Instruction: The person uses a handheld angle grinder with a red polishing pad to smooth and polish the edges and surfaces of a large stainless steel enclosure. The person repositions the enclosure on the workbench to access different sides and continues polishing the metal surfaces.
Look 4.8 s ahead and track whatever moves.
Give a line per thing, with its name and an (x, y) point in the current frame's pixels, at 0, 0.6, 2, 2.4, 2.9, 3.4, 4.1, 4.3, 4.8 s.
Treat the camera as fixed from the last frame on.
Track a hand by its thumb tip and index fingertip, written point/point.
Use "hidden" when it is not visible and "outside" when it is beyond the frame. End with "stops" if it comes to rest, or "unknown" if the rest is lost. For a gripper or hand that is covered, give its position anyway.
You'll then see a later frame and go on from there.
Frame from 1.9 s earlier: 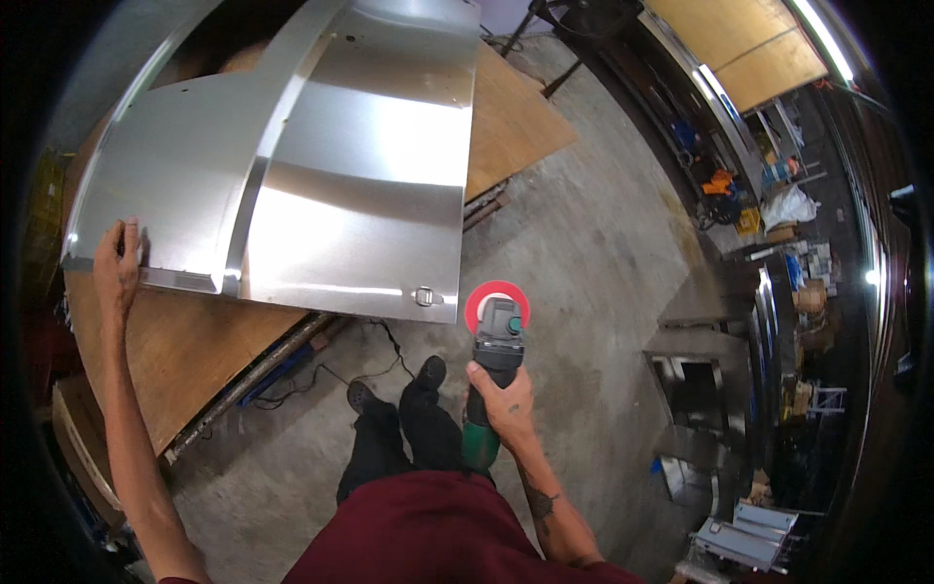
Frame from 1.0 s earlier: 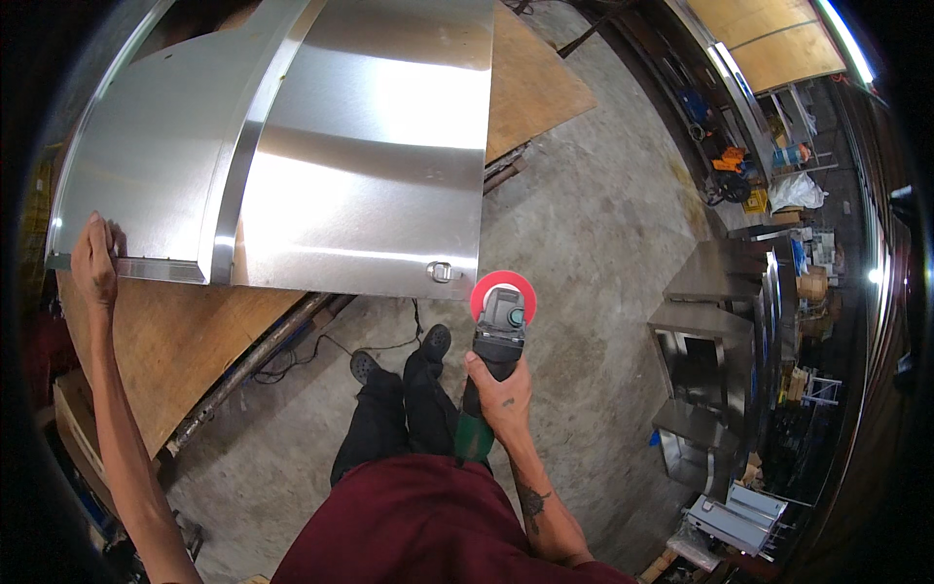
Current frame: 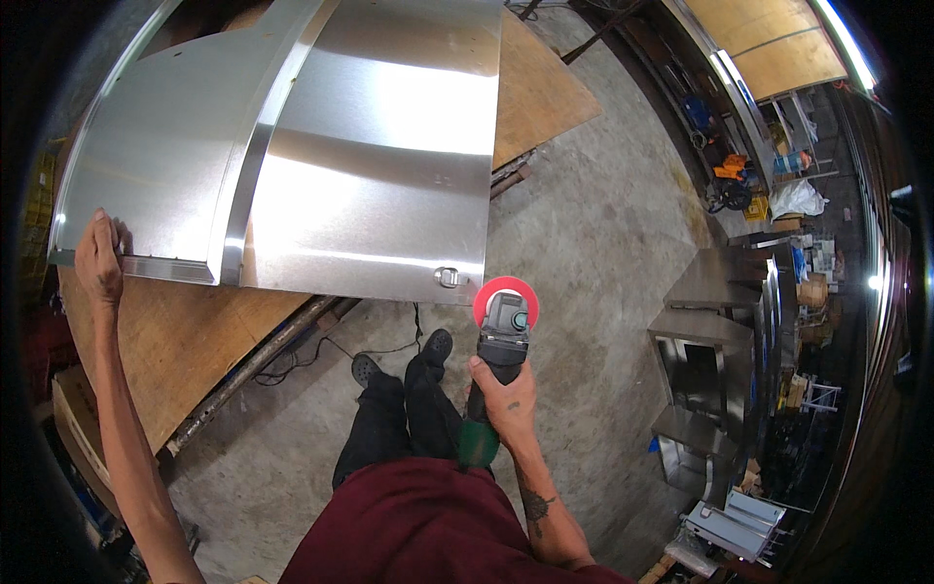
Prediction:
angle grinder with red polishing pad: (501, 355) (502, 356) (548, 356) (543, 356) (506, 368) (493, 365) stops
right hand: (473, 359)/(490, 360) (474, 358)/(489, 359) (526, 362)/(532, 356) (515, 391)/(528, 373) (477, 384)/(488, 380) (464, 381)/(478, 381) stops

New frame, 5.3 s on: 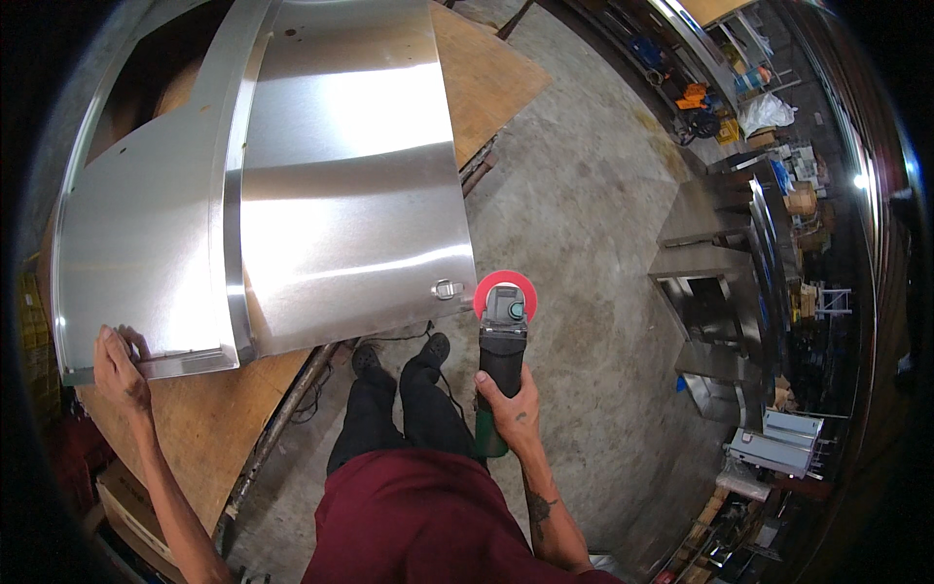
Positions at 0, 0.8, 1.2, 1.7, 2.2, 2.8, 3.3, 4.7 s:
angle grinder with red polishing pad: (502, 352) (492, 355) (487, 355) (480, 358) (478, 360) (472, 365) (464, 367) (462, 367)
right hand: (478, 375)/(491, 366) (470, 377)/(486, 368) (466, 378)/(484, 365) (458, 382)/(476, 367) (456, 385)/(477, 369) (451, 389)/(470, 374) (443, 393)/(463, 377) (437, 392)/(458, 379)

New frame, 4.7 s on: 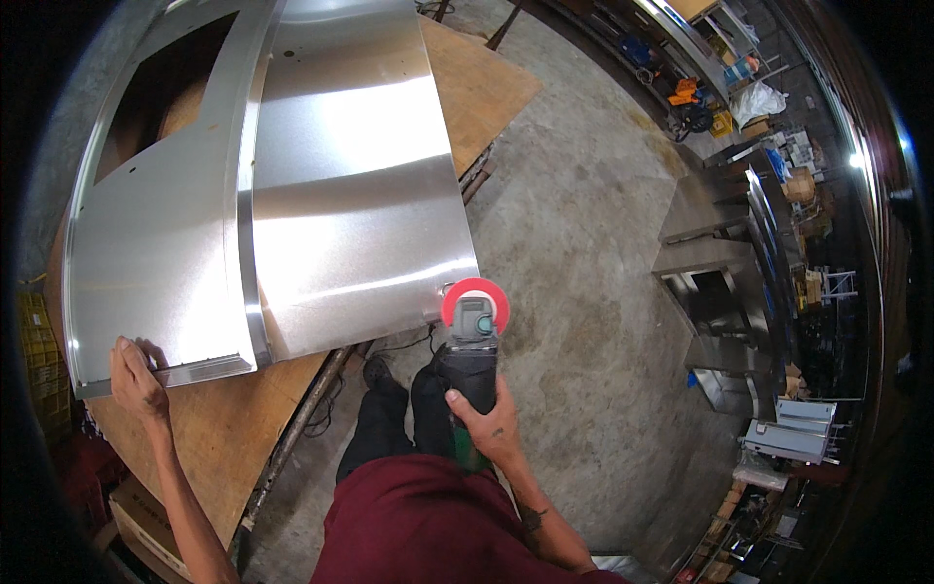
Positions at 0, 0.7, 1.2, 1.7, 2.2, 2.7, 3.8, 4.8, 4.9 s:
angle grinder with red polishing pad: (471, 366) (481, 365) (467, 370) (460, 372) (496, 356) (453, 374) (448, 374) (472, 372) (458, 371)
right hand: (449, 392)/(468, 379) (458, 391)/(474, 379) (448, 395)/(467, 381) (443, 397)/(463, 383) (474, 379)/(491, 368) (435, 404)/(456, 387) (430, 403)/(450, 386) (451, 398)/(468, 386) (439, 399)/(455, 386)

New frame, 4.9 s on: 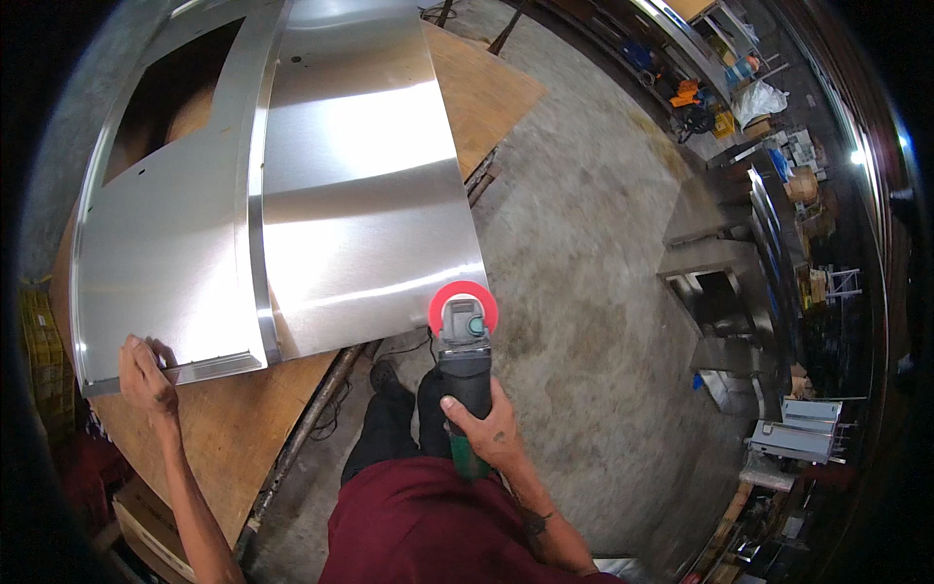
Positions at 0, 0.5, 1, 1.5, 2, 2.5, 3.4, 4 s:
angle grinder with red polishing pad: (466, 371) (486, 365) (508, 356) (509, 355) (470, 372) (465, 375) (428, 384) (425, 385)
right hand: (447, 398)/(462, 385) (466, 388)/(477, 378) (489, 374)/(499, 369) (489, 375)/(497, 371) (450, 398)/(461, 388) (443, 403)/(456, 391) (412, 419)/(426, 399) (406, 422)/(422, 400)

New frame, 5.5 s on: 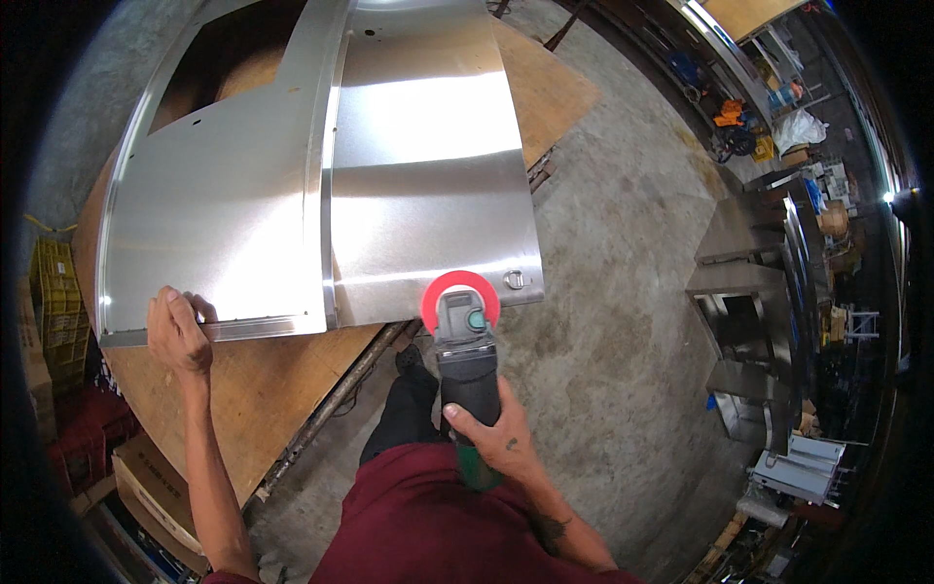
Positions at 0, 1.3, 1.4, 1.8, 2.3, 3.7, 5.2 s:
angle grinder with red polishing pad: (467, 369) (458, 369) (462, 368) (419, 373) (409, 376) (402, 380) (493, 363)
right hand: (450, 406)/(463, 387) (441, 409)/(458, 388) (444, 409)/(464, 386) (410, 419)/(430, 390) (399, 423)/(426, 392) (393, 430)/(417, 401) (479, 394)/(487, 380)

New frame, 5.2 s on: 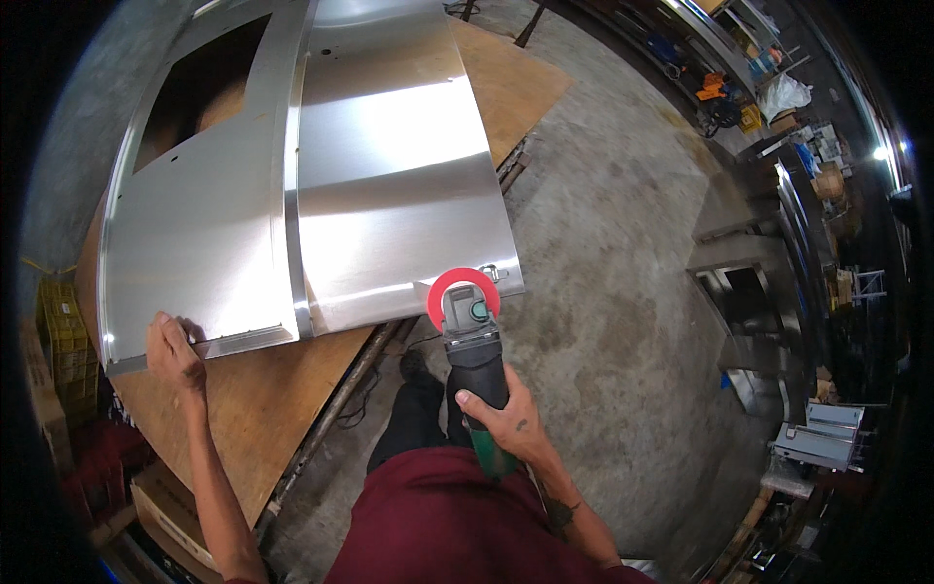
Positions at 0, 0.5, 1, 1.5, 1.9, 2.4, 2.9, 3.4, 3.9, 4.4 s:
angle grinder with red polishing pad: (474, 359) (520, 350) (568, 348) (578, 358) (595, 358) (611, 350) (628, 328) (632, 274) (622, 200) (615, 187)
left hand: (164, 318)/(183, 335) (163, 316)/(178, 333) (178, 317)/(185, 335) (442, 364)/(430, 308) (525, 358)/(533, 321) (533, 397)/(535, 371) (559, 434)/(565, 362) (576, 381)/(574, 314) (614, 311)/(582, 252) (274, 240)/(234, 231)
right hand: (460, 391)/(472, 376) (504, 376)/(511, 366) (554, 362)/(556, 361) (562, 374)/(562, 371) (579, 375)/(578, 373) (597, 365)/(594, 362) (622, 341)/(610, 338) (634, 283)/(612, 291) (625, 202)/(611, 215) (619, 194)/(606, 204)

